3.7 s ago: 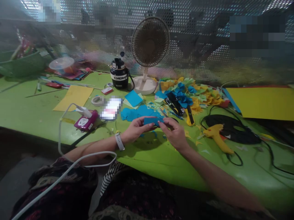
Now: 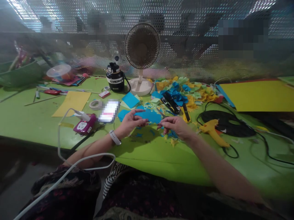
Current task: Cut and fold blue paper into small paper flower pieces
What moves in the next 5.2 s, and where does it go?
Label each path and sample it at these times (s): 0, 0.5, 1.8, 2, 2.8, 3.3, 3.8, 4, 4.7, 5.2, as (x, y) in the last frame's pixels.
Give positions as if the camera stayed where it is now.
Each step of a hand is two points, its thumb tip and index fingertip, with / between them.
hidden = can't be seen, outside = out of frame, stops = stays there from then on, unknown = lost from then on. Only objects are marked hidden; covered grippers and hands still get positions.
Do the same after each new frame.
blue paper piece: (149, 117) (150, 121) (151, 125) (151, 124) (153, 125) (153, 126) (154, 129) (152, 130) (151, 126) (148, 120)
left hand: (148, 120)/(144, 112) (151, 128)/(148, 115) (150, 124)/(144, 124) (151, 128)/(148, 125) (152, 129)/(153, 128) (153, 129)/(153, 129) (154, 131)/(151, 134) (154, 135)/(152, 136) (153, 131)/(148, 133) (151, 122)/(145, 124)
right hand: (160, 124)/(160, 126) (153, 128)/(157, 130) (155, 131)/(150, 131) (154, 128)/(153, 129) (153, 126)/(156, 127) (153, 126)/(156, 127) (154, 125)/(159, 131) (153, 127)/(159, 132) (152, 126)/(159, 133) (165, 121)/(167, 121)

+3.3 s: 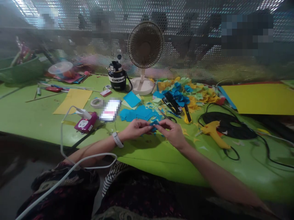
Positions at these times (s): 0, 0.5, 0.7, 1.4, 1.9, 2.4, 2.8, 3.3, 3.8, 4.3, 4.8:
blue paper piece: (154, 125) (156, 129) (154, 129) (153, 125) (150, 120) (149, 119) (148, 117) stops
black-handled scissors: (167, 117) (167, 117) (167, 117) (167, 117) (168, 118) (168, 120) (170, 119) (163, 122) (158, 126) stops
left hand: (154, 129)/(154, 129) (155, 130)/(152, 133) (156, 135)/(153, 136) (154, 130)/(150, 132) (153, 121)/(147, 123) (151, 119)/(145, 120) (151, 117)/(145, 120) (148, 114)/(143, 118) (148, 114)/(143, 117) (148, 114)/(142, 119) (149, 116)/(145, 120)
right hand: (154, 126)/(157, 127) (155, 125)/(161, 131) (155, 126)/(160, 132) (154, 126)/(160, 133) (166, 121)/(168, 121) (171, 126)/(174, 125) (174, 125)/(176, 124) (161, 126)/(166, 125) (154, 132)/(160, 129) stops

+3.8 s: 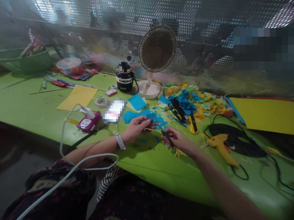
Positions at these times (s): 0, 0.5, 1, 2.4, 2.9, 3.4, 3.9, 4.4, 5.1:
blue paper piece: (153, 122) (154, 122) (154, 122) (153, 120) (154, 121) (154, 123) (152, 122) (147, 122) (152, 123)
black-handled scissors: (165, 134) (166, 134) (166, 134) (165, 133) (165, 133) (166, 134) (167, 134) (167, 128) (168, 127)
left hand: (154, 120)/(148, 122) (155, 120)/(147, 124) (155, 122)/(150, 125) (153, 119)/(150, 122) (153, 120)/(150, 123) (154, 120)/(151, 123) (153, 119)/(150, 122) (149, 113)/(149, 119) (153, 128)/(156, 119)
right hand: (158, 139)/(165, 136) (159, 139)/(165, 137) (159, 138)/(166, 137) (159, 137)/(167, 139) (159, 136)/(167, 139) (160, 135)/(168, 138) (160, 136)/(168, 139) (164, 131)/(170, 133) (168, 129)/(172, 130)

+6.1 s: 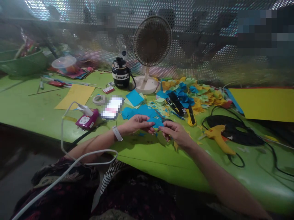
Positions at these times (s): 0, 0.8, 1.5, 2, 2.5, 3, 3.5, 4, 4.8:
blue paper piece: (156, 123) (147, 136) stops
blue paper piece: hidden hidden (131, 112) (130, 112) (130, 110) (150, 115) (154, 121) (155, 124) (155, 125)
left hand: (155, 123)/(149, 125) (140, 108)/(133, 110) (128, 112)/(128, 107) (130, 108)/(131, 102) (130, 99)/(130, 101) (149, 111)/(145, 111) (152, 120)/(149, 119) (156, 128)/(156, 123) (155, 128)/(156, 125)
right hand: (158, 127)/(164, 132) (160, 123)/(164, 129) (159, 126)/(162, 130) (159, 128)/(160, 131) (158, 128)/(159, 131) (160, 125)/(157, 116) (159, 128)/(155, 127) (159, 125)/(160, 125) (158, 125)/(160, 126)

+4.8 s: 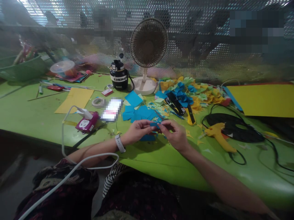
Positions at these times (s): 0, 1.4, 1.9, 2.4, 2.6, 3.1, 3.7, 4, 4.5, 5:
blue paper piece: (155, 125) (157, 125) (156, 122) (154, 119) (154, 117) (154, 123) (155, 126) stops
left hand: (155, 128)/(156, 125) (155, 125)/(153, 120) (154, 125)/(152, 118) (152, 124)/(150, 114) (150, 118)/(148, 111) (152, 120)/(148, 123) (156, 127)/(153, 129) (155, 130)/(156, 130) (156, 130)/(156, 131) (156, 130)/(155, 132)

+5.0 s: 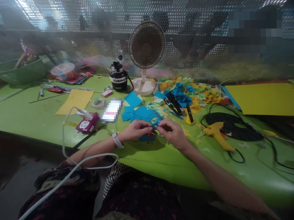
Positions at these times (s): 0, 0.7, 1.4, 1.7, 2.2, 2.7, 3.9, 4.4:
blue paper piece: (155, 127) (155, 129) (155, 126) (155, 126) (156, 124) (152, 120) (149, 116) (148, 116)
black-handled scissors: (161, 118) (161, 118) (161, 118) (161, 118) (161, 118) (165, 122) (162, 125) (156, 127)
left hand: (155, 130)/(155, 132) (157, 133)/(152, 136) (155, 128)/(152, 129) (156, 127)/(151, 130) (155, 124)/(152, 125) (152, 121)/(149, 121) (148, 114)/(145, 117) (148, 114)/(145, 117)
right hand: (156, 127)/(159, 129) (155, 127)/(161, 135) (156, 128)/(160, 133) (155, 127)/(160, 133) (156, 124)/(160, 130) (168, 127)/(170, 123) (159, 130)/(165, 128) (154, 132)/(160, 130)

